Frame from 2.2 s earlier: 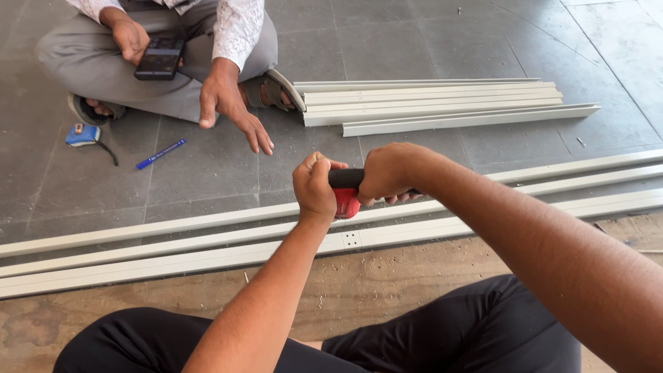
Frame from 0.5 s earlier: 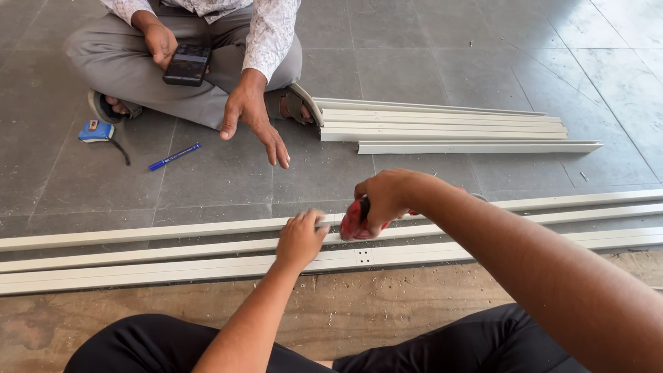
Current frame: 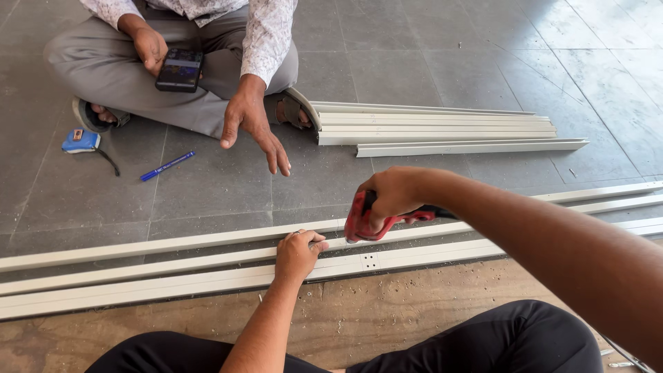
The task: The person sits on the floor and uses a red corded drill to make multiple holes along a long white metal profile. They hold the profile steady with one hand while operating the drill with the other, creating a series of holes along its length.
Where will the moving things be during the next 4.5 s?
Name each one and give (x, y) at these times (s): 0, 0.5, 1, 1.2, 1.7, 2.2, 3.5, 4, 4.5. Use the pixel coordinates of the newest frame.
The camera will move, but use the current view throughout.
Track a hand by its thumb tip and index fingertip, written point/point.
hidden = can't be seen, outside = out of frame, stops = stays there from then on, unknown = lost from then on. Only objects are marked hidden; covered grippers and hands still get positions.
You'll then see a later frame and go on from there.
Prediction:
red corded drill: (371, 217) (425, 186) (423, 197) (419, 201) (414, 202) (413, 201) (379, 205) stops
long white metal profile: (347, 242) (356, 243) (356, 252) stops
left hand: (328, 244)/(322, 240) (341, 286)/(332, 243) (330, 238)/(317, 215) (327, 237)/(320, 224) stops
right hand: (382, 231)/(361, 210) (413, 197)/(407, 174) (414, 209)/(409, 180) (411, 212)/(402, 185) (407, 211)/(402, 183) (403, 209)/(397, 182) (371, 210)/(371, 193) (372, 215)/(372, 190) (372, 215)/(374, 195)

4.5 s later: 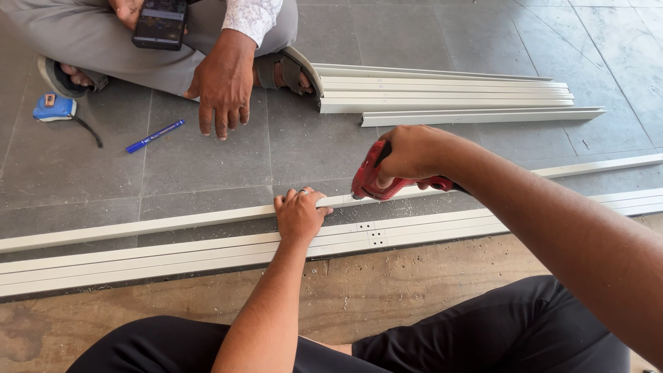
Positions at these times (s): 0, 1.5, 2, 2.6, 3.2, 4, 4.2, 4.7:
red corded drill: (392, 178) (394, 172) (408, 167) (405, 167) (400, 167) (387, 170) (401, 169) (422, 178)
right hand: (388, 188)/(386, 167) (396, 183)/(385, 158) (398, 179)/(397, 156) (396, 179)/(395, 155) (395, 178)/(393, 155) (371, 177)/(377, 166) (382, 172)/(385, 159) (404, 178)/(405, 166)

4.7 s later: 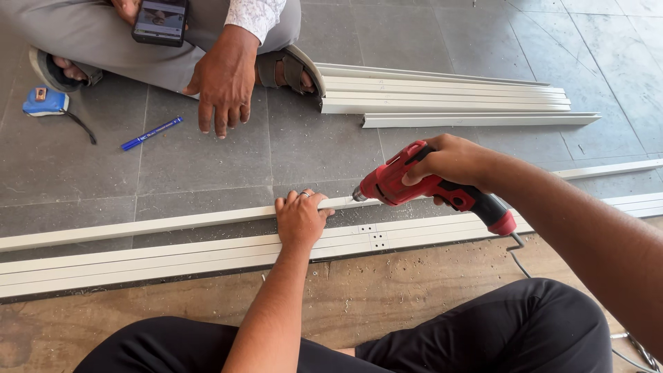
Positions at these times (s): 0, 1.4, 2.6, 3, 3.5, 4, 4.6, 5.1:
red corded drill: (425, 181) (397, 187) (390, 184) (383, 186) (437, 166) (497, 250) (498, 241) (500, 259)
right hand: (408, 182)/(407, 169) (376, 181)/(385, 171) (377, 190)/(380, 171) (378, 194)/(378, 176) (424, 200)/(407, 153) (495, 240)/(491, 234) (480, 220)/(474, 239) (479, 242)/(476, 234)

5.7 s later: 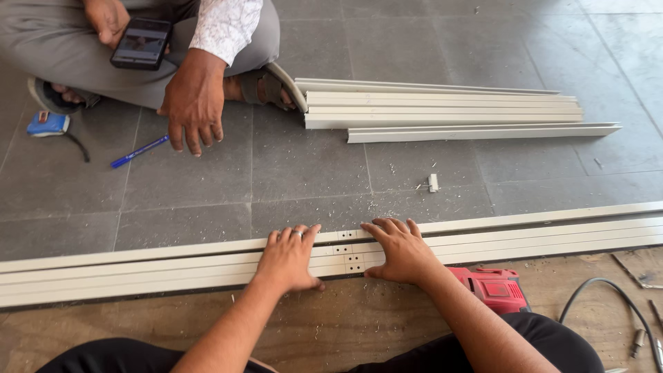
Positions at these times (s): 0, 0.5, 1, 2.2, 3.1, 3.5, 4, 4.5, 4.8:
red corded drill: (489, 290) (489, 290) (489, 290) (482, 292) (424, 238) (414, 236) (395, 249) (372, 248) (361, 244)
long white metal profile: (345, 235) (343, 218) (347, 244) stops
long white metal profile: (343, 250) (343, 221) (347, 238) stops
pair of long white metal profiles: (351, 264) (343, 234) (348, 223) stops
left hand: (325, 293)/(315, 223) (317, 250)/(313, 221) (323, 224)/(317, 233) (325, 263)/(309, 213) (327, 259)/(312, 210) stops
right hand: (368, 278)/(365, 224) (370, 263)/(356, 208) (382, 228)/(361, 201) (515, 293)/(517, 296) (422, 254)/(426, 208) (424, 254)/(423, 210) (390, 253)/(402, 227) (379, 258)/(387, 220) (379, 263)/(376, 217)

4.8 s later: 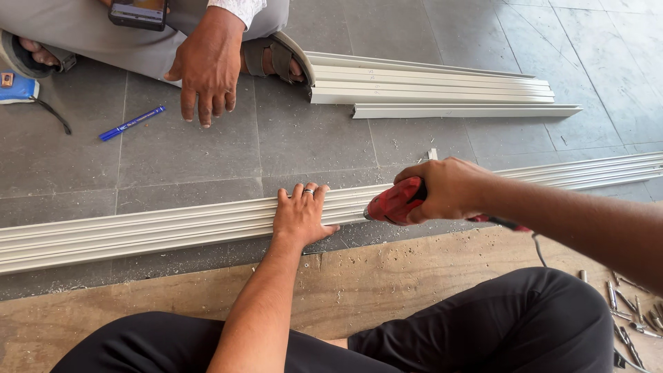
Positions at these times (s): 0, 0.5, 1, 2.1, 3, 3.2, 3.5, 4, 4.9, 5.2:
red corded drill: (409, 204) (399, 196) (420, 186) (396, 194) (390, 192) (417, 173) (438, 174) (424, 180) (391, 184) (391, 184)
right hand: (405, 228)/(395, 188) (410, 223)/(389, 185) (425, 213)/(402, 174) (402, 216)/(390, 182) (405, 218)/(382, 185) (420, 200)/(395, 157) (438, 199)/(418, 160) (425, 204)/(408, 166) (409, 207)/(387, 177) (413, 209)/(383, 181)

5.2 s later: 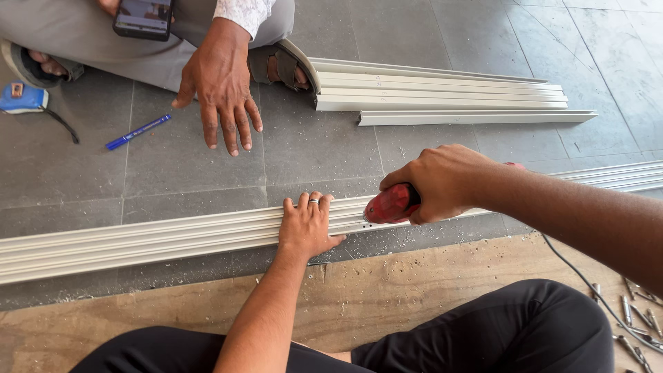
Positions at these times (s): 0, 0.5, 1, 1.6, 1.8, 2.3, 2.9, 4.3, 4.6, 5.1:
red corded drill: (398, 203) (397, 202) (399, 204) (418, 198) (416, 196) (415, 196) (418, 194) (421, 194) (412, 192) (395, 203)
right hand: (419, 227)/(388, 195) (419, 219)/(388, 191) (423, 225)/(391, 193) (428, 221)/(402, 179) (425, 218)/(403, 180) (426, 217)/(403, 179) (423, 215)/(404, 177) (424, 213)/(407, 177) (422, 215)/(398, 175) (404, 228)/(392, 190)

